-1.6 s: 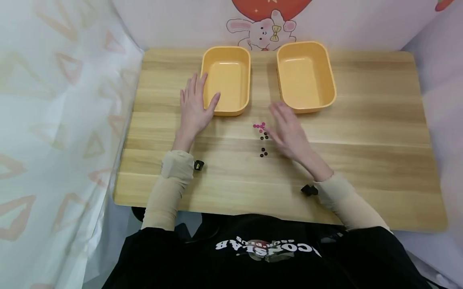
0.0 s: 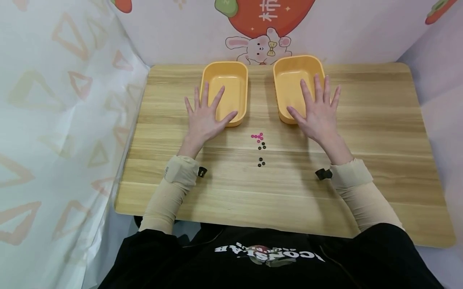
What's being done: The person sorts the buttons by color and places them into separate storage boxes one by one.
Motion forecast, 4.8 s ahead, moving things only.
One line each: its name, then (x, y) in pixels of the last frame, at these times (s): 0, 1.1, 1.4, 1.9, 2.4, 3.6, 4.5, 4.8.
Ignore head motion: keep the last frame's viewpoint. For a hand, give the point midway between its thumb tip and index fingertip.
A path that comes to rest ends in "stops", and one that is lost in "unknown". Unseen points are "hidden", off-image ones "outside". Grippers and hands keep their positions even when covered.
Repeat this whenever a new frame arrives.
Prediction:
small pink button: (252, 136) (252, 136) (252, 136) (252, 139) (253, 138) (257, 126) (236, 95) (227, 95)
left hand: (230, 99) (199, 89) (198, 89) (203, 93) (202, 93) (202, 95) stops

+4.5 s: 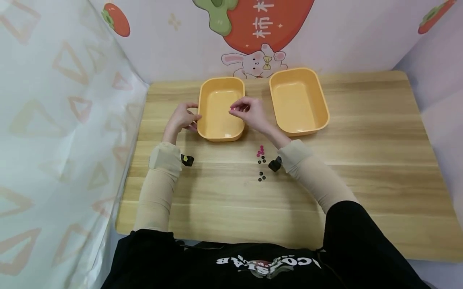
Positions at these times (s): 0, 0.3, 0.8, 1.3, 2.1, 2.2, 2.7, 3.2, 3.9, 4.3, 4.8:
small pink button: (232, 109) (224, 109) (217, 107) (215, 113) (222, 123) stops
right hand: (230, 110) (221, 109) (214, 107) (213, 114) (232, 110) (238, 113) (262, 145) (264, 152) (265, 153) (266, 151) (262, 142)

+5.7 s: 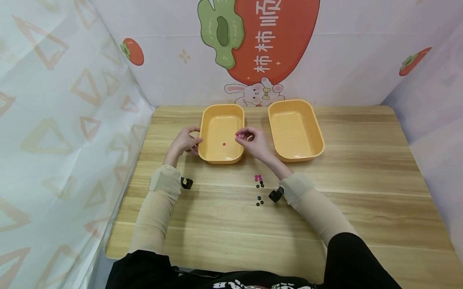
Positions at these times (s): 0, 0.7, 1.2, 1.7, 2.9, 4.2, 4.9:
small pink button: (238, 136) (231, 147) stops
small pink button: (256, 176) (256, 176) (256, 176) (256, 176) (258, 170) (233, 137) (227, 148)
right hand: (237, 137) (228, 135) (242, 142) (254, 167) (256, 170) (231, 139) (225, 136)

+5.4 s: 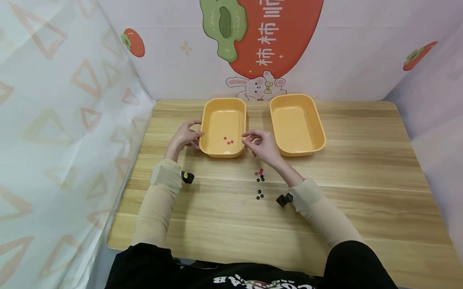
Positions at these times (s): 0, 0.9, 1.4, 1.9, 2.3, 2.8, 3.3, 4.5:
right hand: (243, 139) (256, 177) (256, 178) (254, 178) (256, 178) (258, 180) (257, 182) (260, 170)

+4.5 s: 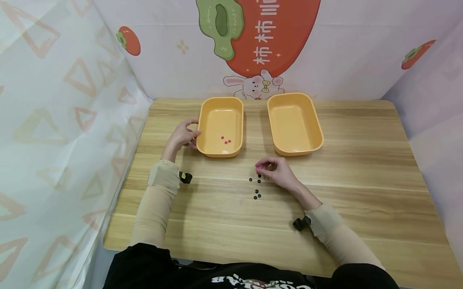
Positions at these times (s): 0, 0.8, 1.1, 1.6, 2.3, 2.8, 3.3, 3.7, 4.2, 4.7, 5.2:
small pink button: (258, 168) (248, 141) (240, 136) (233, 133) (234, 139) stops
small pink button: hidden (260, 170) (260, 170) (260, 170) (260, 170) (260, 170) (261, 169) (262, 169) (261, 165) (261, 159) (250, 140)
right hand: (257, 169) (246, 142) (238, 137) (231, 134) (242, 139) (258, 160) (260, 171) (262, 169) (261, 167) (259, 162) (248, 141)

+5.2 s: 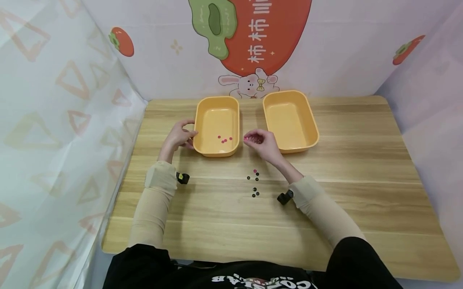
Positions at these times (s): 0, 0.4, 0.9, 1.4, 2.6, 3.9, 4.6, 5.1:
small pink button: (246, 139) (231, 131) (225, 137) stops
small pink button: (255, 170) (255, 170) (255, 170) (255, 170) (253, 169) (252, 163) (252, 156) (243, 139)
right hand: (245, 140) (230, 130) (231, 130) (246, 140) (253, 171) (252, 164) (251, 158) (242, 140)

